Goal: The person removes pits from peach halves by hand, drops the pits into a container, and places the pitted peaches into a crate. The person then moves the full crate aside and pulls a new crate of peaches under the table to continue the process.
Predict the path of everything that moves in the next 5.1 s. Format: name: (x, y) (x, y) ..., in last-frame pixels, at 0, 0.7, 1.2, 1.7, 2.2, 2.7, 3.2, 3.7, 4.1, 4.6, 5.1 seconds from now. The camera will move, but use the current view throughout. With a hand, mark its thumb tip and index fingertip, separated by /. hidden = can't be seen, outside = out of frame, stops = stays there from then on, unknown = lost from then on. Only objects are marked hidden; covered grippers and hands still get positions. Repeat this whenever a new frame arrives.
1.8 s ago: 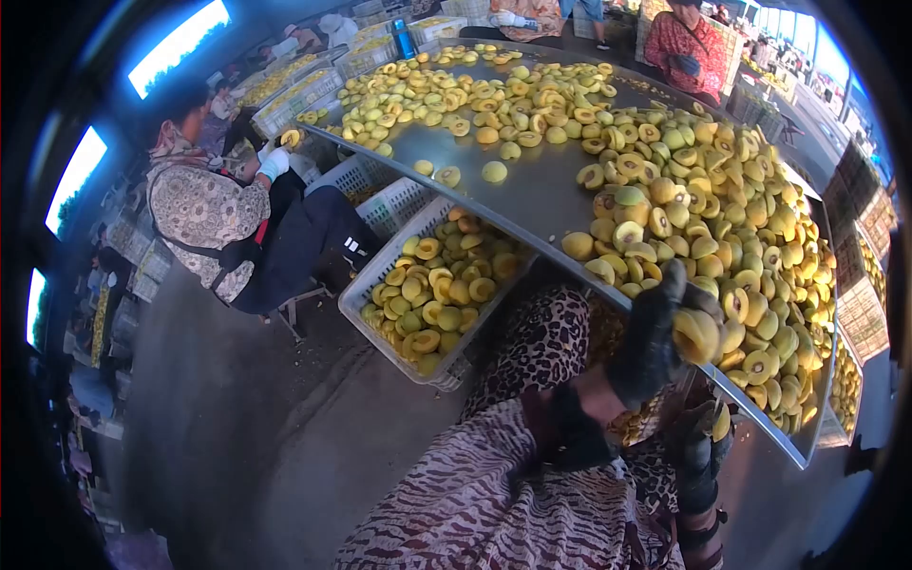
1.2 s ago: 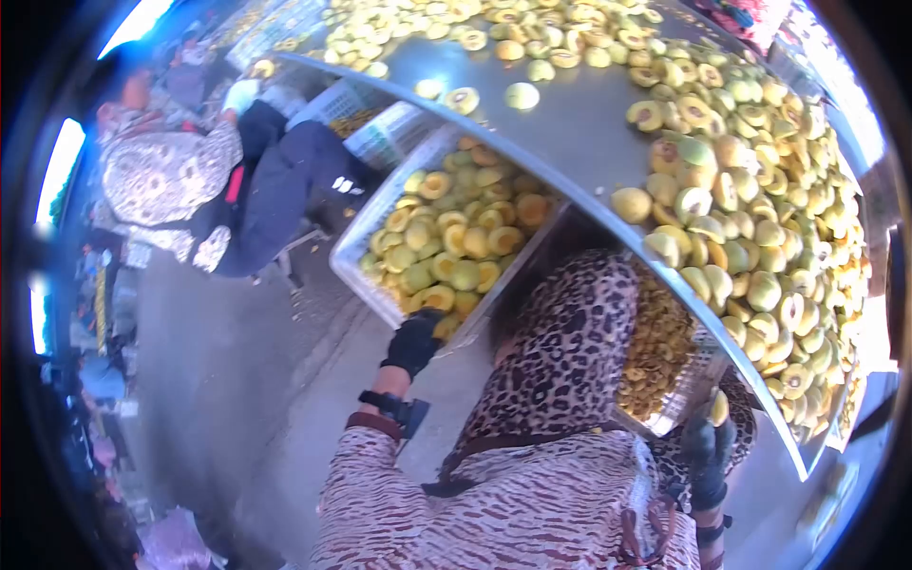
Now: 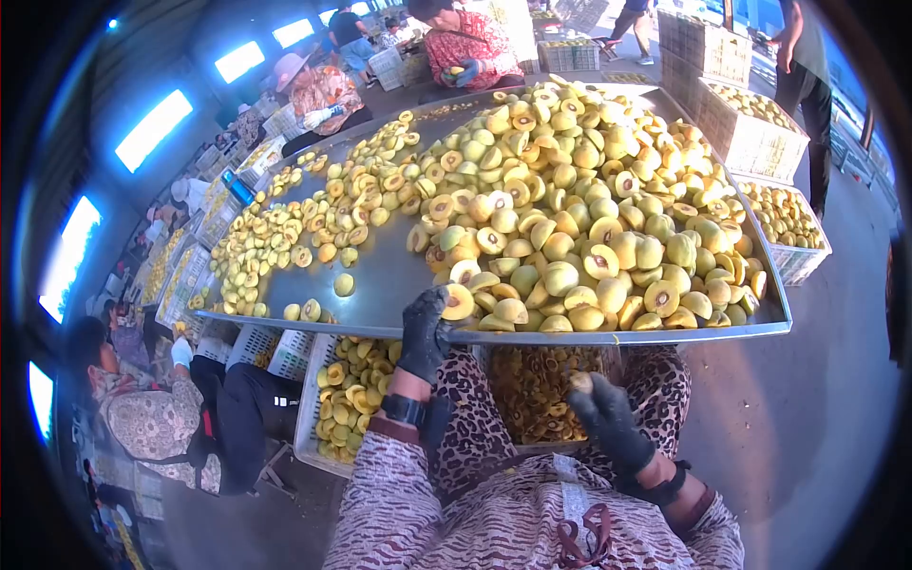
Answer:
small pitting knife: (580, 382) (555, 367) (564, 379) (558, 397) (565, 383) (569, 387) (551, 369) (546, 383) (548, 379) (555, 381) (557, 383)
yellow peach half: (455, 301) (532, 348) (549, 362) (377, 388) hidden hidden hidden hidden hidden hidden hidden
yellow peach half: (430, 309) (430, 309) (430, 309) (430, 309) (430, 309) (440, 307) (531, 357) (531, 369) (535, 366) (553, 362) (589, 379)
left hand: (451, 301)/(453, 293) (507, 333)/(533, 319) (553, 354)/(552, 343) (348, 382)/(383, 376) (391, 341)/(386, 332) (420, 301)/(440, 290) (490, 321)/(535, 327) (498, 349)/(534, 346) (496, 350)/(531, 344) (530, 330)/(554, 335) (588, 341)/(593, 354)
right hand: (572, 393)/(578, 392) (552, 383)/(556, 367) (552, 394)/(547, 379) (551, 416)/(557, 417) (553, 422)/(558, 419) (561, 403)/(570, 396) (546, 388)/(549, 382) (542, 401)/(541, 393) (544, 398)/(537, 391) (552, 401)/(537, 390) (577, 398)/(572, 380)

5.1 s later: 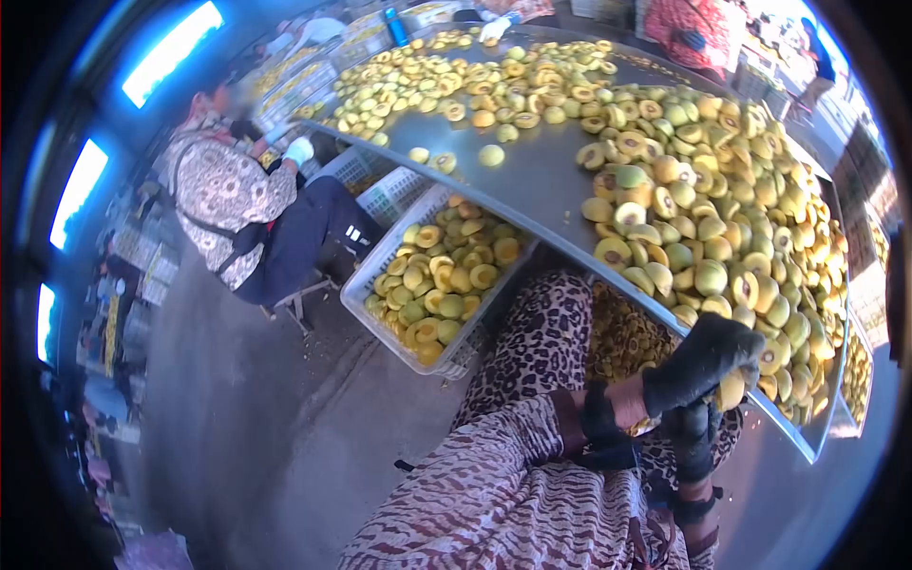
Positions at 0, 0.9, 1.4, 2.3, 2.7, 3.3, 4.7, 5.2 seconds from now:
small pitting knife: (675, 372) (663, 376) (686, 376) (718, 366) (716, 351) (686, 358) (680, 383) (708, 404)
yellow peach half: hidden hidden hidden (692, 252) (696, 325) (705, 336) hidden hidden
left hand: (751, 354)/(741, 368) (422, 346)/(414, 338) (423, 314)/(415, 302) (690, 246)/(695, 233) (680, 291)/(702, 297) (702, 296)/(706, 309) (456, 241)/(459, 241) (670, 222)/(671, 222)
right hand: (690, 397)/(687, 377) (659, 393)/(651, 396) (677, 396)/(671, 396) (702, 375)/(708, 362) (696, 361)/(697, 347) (668, 362)/(674, 348) (648, 399)/(646, 394) (686, 411)/(687, 407)

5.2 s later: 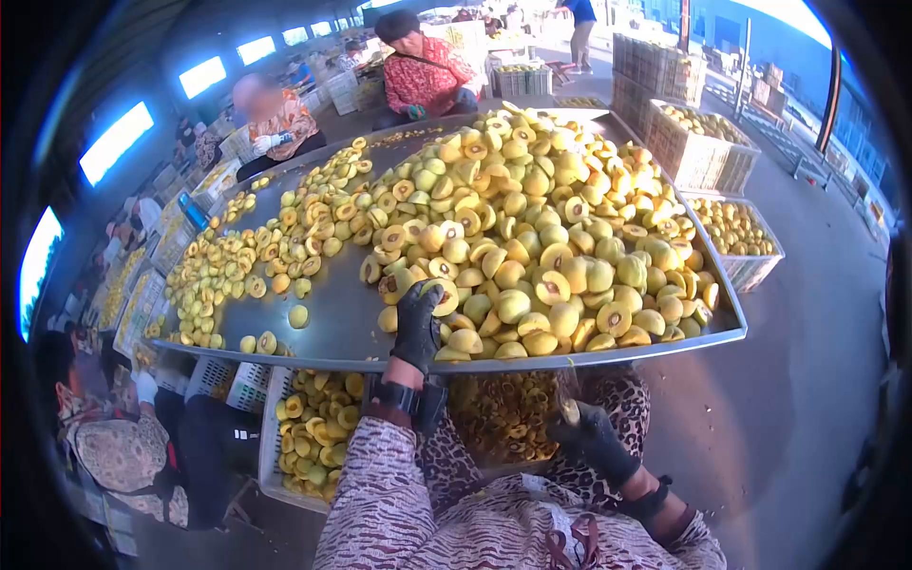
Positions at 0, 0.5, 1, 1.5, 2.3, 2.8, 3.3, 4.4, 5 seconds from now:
small pitting knife: (569, 409) (526, 386) (525, 389) (529, 393) (520, 403) (516, 408) (498, 372) (519, 394) (518, 383)
yellow peach half: (439, 296) (513, 368) (508, 370) (520, 371) hidden hidden hidden hidden hidden
yellow peach half: hidden hidden hidden hidden hidden (430, 335) (472, 334) (495, 360) (503, 368)
left hand: (442, 292)/(446, 289) (492, 358)/(515, 345) (492, 350)/(506, 349) (494, 356)/(511, 358) (324, 382)/(339, 385) (435, 342)/(418, 331) (469, 350)/(465, 325) (451, 346)/(486, 331) (470, 350)/(498, 343)
right hand: (551, 428)/(550, 424) (511, 405)/(508, 398) (510, 395)/(507, 386) (510, 400)/(509, 405) (515, 449)/(524, 445) (508, 426)/(517, 421) (497, 393)/(498, 383) (515, 409)/(522, 400) (511, 399)/(508, 387)

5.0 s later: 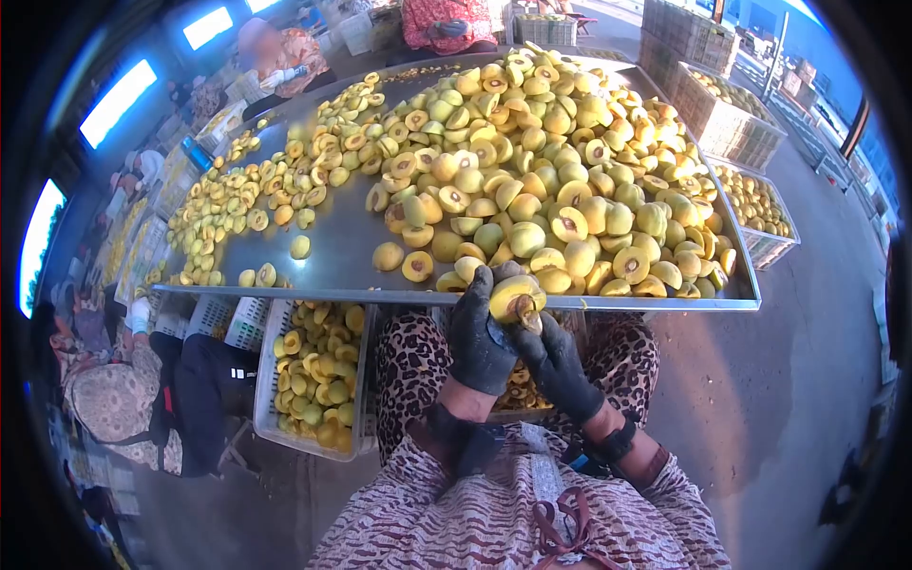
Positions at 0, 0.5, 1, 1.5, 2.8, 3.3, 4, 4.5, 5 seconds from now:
small pitting knife: (530, 318) (524, 310) (529, 314) hidden (473, 319) (500, 315) (496, 342) (513, 353) (490, 309)
yellow peach half: (516, 299) (515, 290) (526, 290) (521, 350) hidden hidden hidden hidden hidden
yellow peach half: (388, 256) (388, 256) (388, 256) (388, 256) (451, 305) (486, 300) (484, 337) (513, 343) (479, 293)
left hand: (481, 276)/(512, 273) (475, 257)/(502, 269) (485, 259)/(504, 266) (493, 300)/(518, 322) (412, 284)/(452, 273) (444, 289)/(478, 271) (442, 298)/(482, 306) (478, 318)/(497, 330) (440, 294)/(474, 274)
right hand: (522, 335)/(519, 322) (517, 326)/(521, 300) (521, 324)/(504, 316) (522, 383)/(495, 372) (474, 339)/(469, 348) (496, 329)/(488, 334) (494, 361)/(497, 359) (507, 371)/(514, 370) (492, 330)/(484, 347)

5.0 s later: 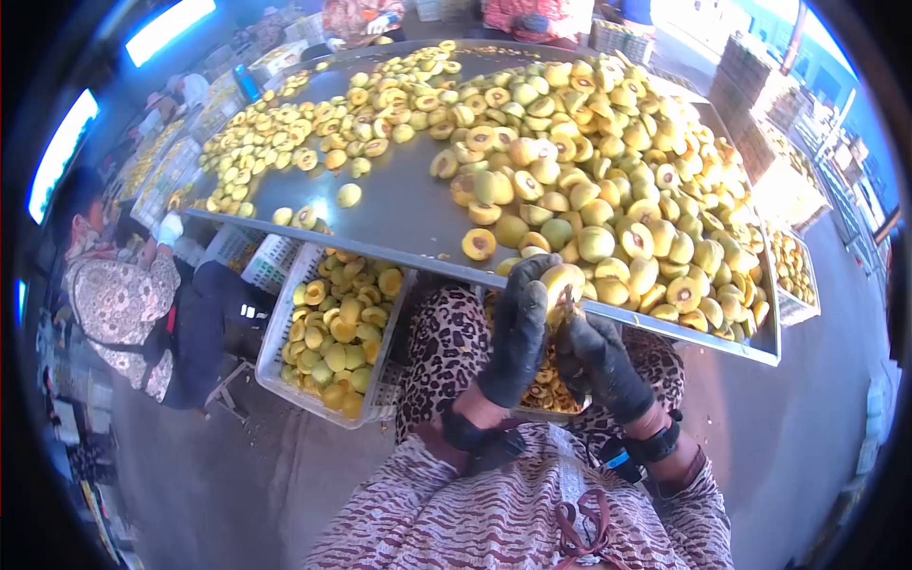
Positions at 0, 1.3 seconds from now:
small pitting knife: (573, 308) (555, 369)
left hand: (536, 281)/(563, 268) (372, 279)/(370, 274)
right hand: (572, 329)/(556, 344) (554, 380)/(559, 380)

